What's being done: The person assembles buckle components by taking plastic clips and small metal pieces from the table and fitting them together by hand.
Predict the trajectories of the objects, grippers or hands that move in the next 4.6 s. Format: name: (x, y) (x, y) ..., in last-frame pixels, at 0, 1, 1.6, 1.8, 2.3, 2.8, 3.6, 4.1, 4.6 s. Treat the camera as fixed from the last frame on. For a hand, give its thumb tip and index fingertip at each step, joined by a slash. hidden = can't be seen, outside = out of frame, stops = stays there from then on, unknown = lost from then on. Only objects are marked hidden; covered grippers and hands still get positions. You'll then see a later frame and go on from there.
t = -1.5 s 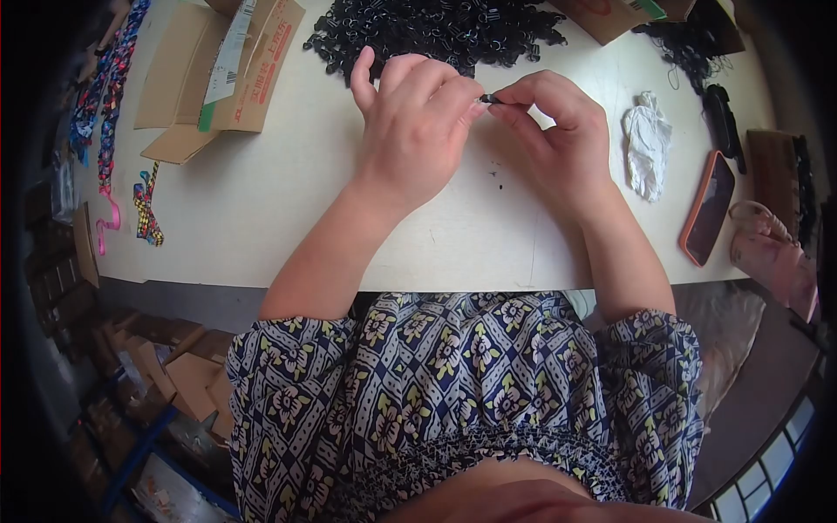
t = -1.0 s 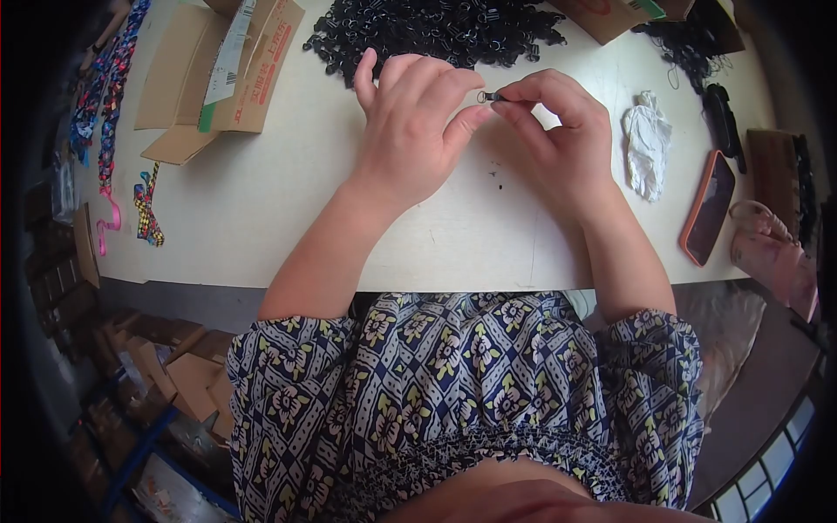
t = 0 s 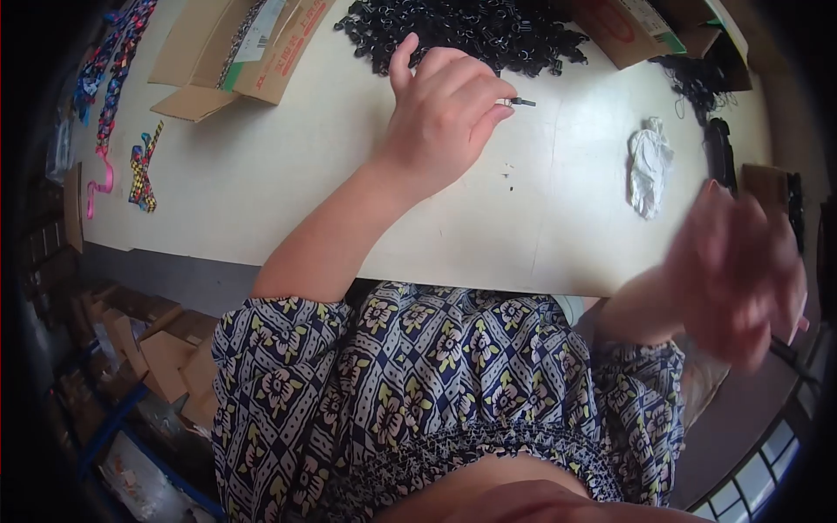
right hand: (727, 337)/(762, 328) outside (713, 513)/outside (711, 464)/(721, 477) (655, 475)/(664, 487) (654, 471)/(665, 482) (650, 467)/(664, 476) (648, 465)/(664, 473) (646, 463)/(665, 470)

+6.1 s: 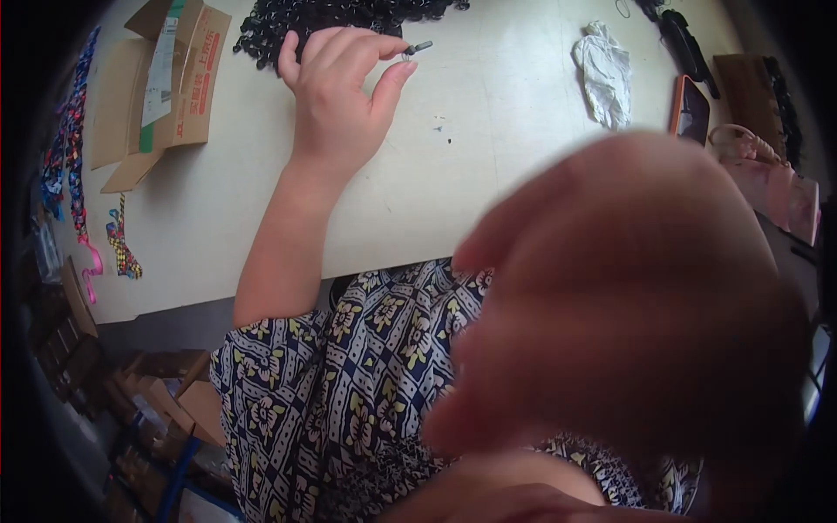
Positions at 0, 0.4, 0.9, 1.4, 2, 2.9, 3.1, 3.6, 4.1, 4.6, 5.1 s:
small black plastic clip: hidden (425, 52) (427, 60) (429, 59) (431, 62) (431, 67) (433, 69) (437, 79) (413, 121) (422, 59) hidden
left hand: (409, 66)/(399, 54) (409, 66)/(408, 55) (416, 71)/(413, 62) (422, 70)/(413, 61) (421, 71)/(418, 64) (416, 73)/(421, 65) (420, 76)/(421, 68) (414, 80)/(414, 81) (397, 113)/(390, 122) (123, 86)/(109, 77) (342, 72)/(339, 58)
right hand: (407, 354)/(401, 377) (440, 60)/(433, 37) (438, 70)/(444, 60) (440, 70)/(448, 61) (444, 71)/(452, 65) (443, 78)/(450, 73) (444, 82)/(452, 75) (445, 92)/(450, 84) (425, 128)/(431, 121) (442, 66)/(439, 57) unknown

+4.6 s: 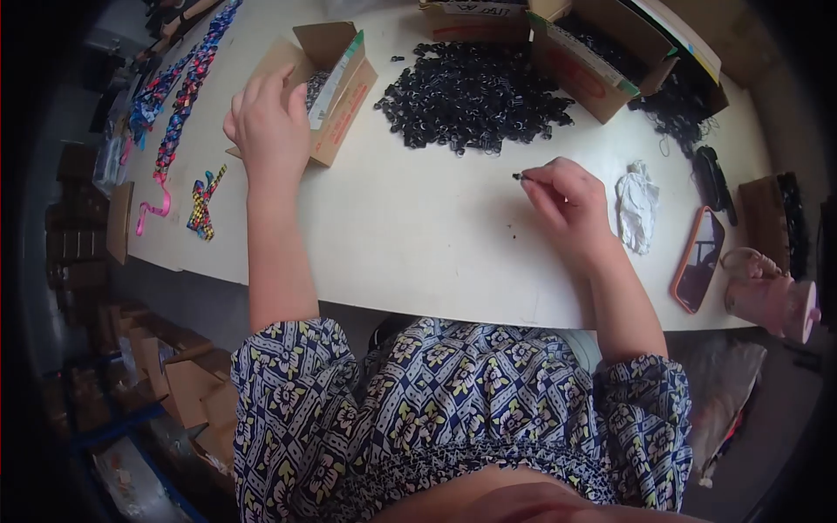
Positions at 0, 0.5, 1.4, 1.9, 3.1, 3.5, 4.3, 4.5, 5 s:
left hand: (299, 86)/(289, 69) (460, 166)/(461, 154) (497, 185)/(502, 169) (494, 185)/(499, 177) (495, 189)/(498, 179) (490, 186)/(497, 182) (492, 185)/(499, 185) (492, 183)/(496, 183) (499, 184)/(501, 175)
right hand: (529, 185)/(529, 179) (615, 56)/(611, 45) (514, 185)/(515, 178) (506, 193)/(512, 186) (511, 187)/(512, 190) (506, 189)/(507, 190) (508, 196)/(512, 195) (504, 198)/(512, 197) (510, 186)/(511, 175)

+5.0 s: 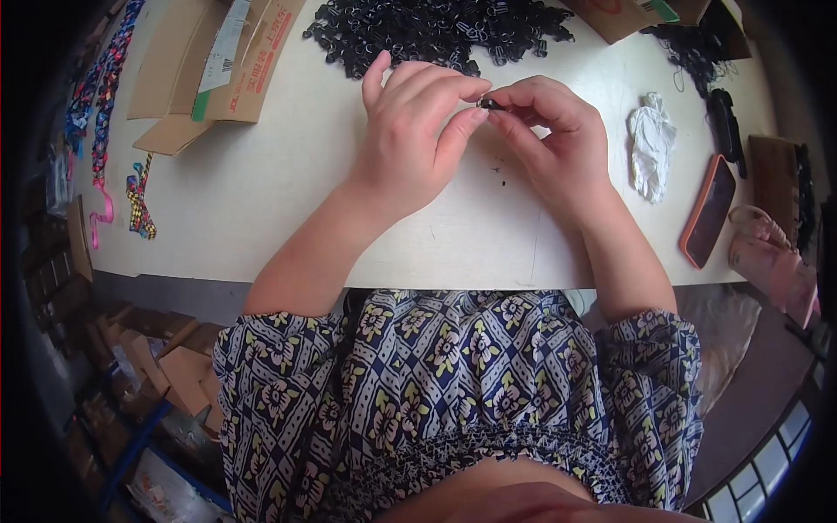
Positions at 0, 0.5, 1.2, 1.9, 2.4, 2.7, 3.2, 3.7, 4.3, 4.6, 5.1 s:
small black plastic clip: (489, 103) (489, 104) (492, 105) (487, 107) (488, 112) (484, 101) (539, 52) hidden hidden hidden hidden
left hand: (477, 112)/(479, 99) (479, 111)/(473, 104) (481, 116)/(481, 95) (481, 113)/(474, 105) (476, 113)/(463, 110) (384, 41)/(363, 48) (280, 59)/(256, 32) (414, 84)/(420, 63) (426, 82)/(430, 77) (438, 85)/(438, 83) (470, 83)/(473, 81)
right hand: (491, 114)/(493, 99) (496, 114)/(504, 106) (498, 116)/(507, 109) (497, 120)/(504, 114) (486, 123)/(494, 114) (486, 114)/(493, 105) (545, 64)/(545, 56) outside (500, 93)/(500, 79) (499, 102)/(498, 88) (487, 104)/(485, 77)

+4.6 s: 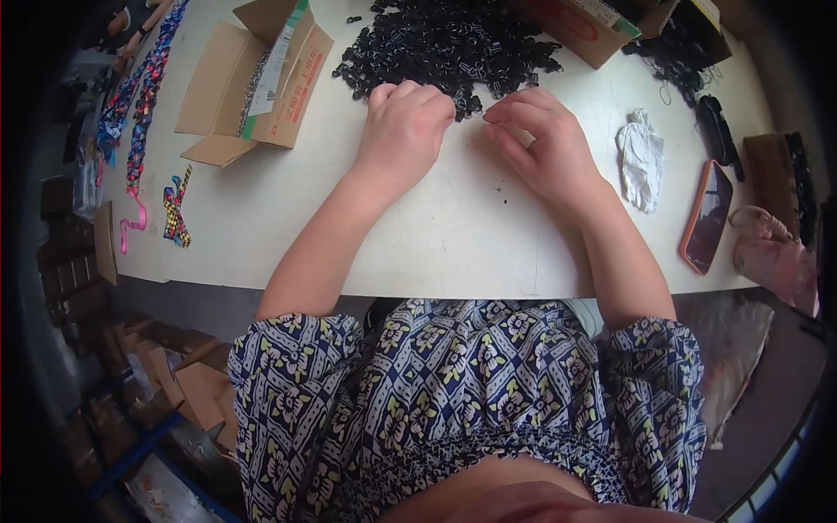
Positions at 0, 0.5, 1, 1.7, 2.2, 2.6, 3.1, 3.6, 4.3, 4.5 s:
left hand: (447, 120)/(446, 119) (470, 117)/(473, 115) (465, 134)/(464, 106) (474, 140)/(470, 133) (467, 138)/(471, 132) (459, 131)/(464, 127) (473, 137)/(469, 121) (471, 136)/(464, 127) (469, 137)/(469, 122) (474, 138)/(467, 130)
right hand: (497, 132)/(496, 120) (485, 134)/(482, 111) (482, 140)/(483, 131) (484, 131)/(481, 136) (484, 131)/(483, 140) (478, 149)/(481, 144) (483, 135)/(485, 121) (487, 138)/(488, 129) stops

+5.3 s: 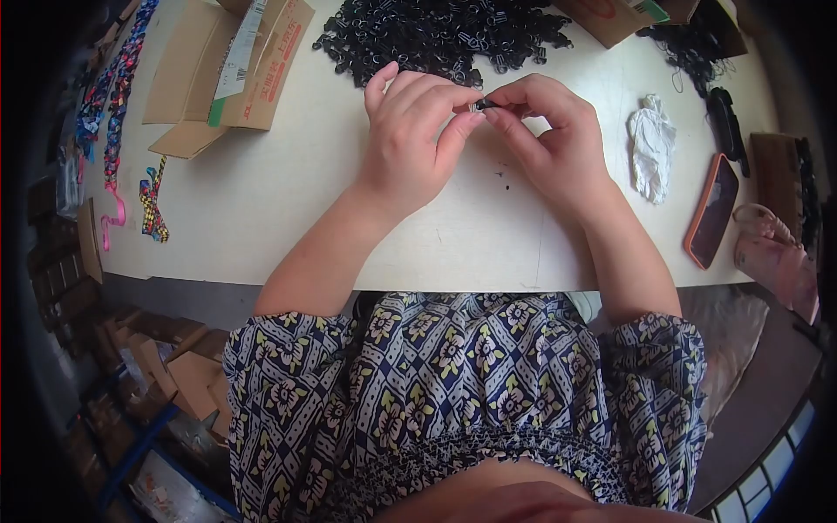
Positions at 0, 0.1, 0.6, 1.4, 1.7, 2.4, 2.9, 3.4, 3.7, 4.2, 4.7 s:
small black plastic clip: hidden hidden hidden hidden hidden (451, 84) (472, 96) (484, 99) stops
left hand: (475, 118)/(473, 101) (474, 119)/(471, 102) (475, 115)/(466, 107) (197, 57)/(180, 44) (370, 95)/(362, 60) (441, 96)/(444, 79) (469, 105)/(462, 87) (469, 108)/(465, 96) (469, 108)/(471, 100) (464, 103)/(480, 95) (471, 112)/(473, 99)
right hand: (491, 114)/(496, 103) (489, 113)/(497, 101) (488, 119)/(494, 107) (492, 105)/(496, 100) (594, 18)/(602, 11) (528, 65)/(534, 55) (484, 100)/(481, 95) (489, 102)/(483, 95) (490, 105)/(487, 100) (483, 113)/(486, 115) (494, 100)/(492, 110)

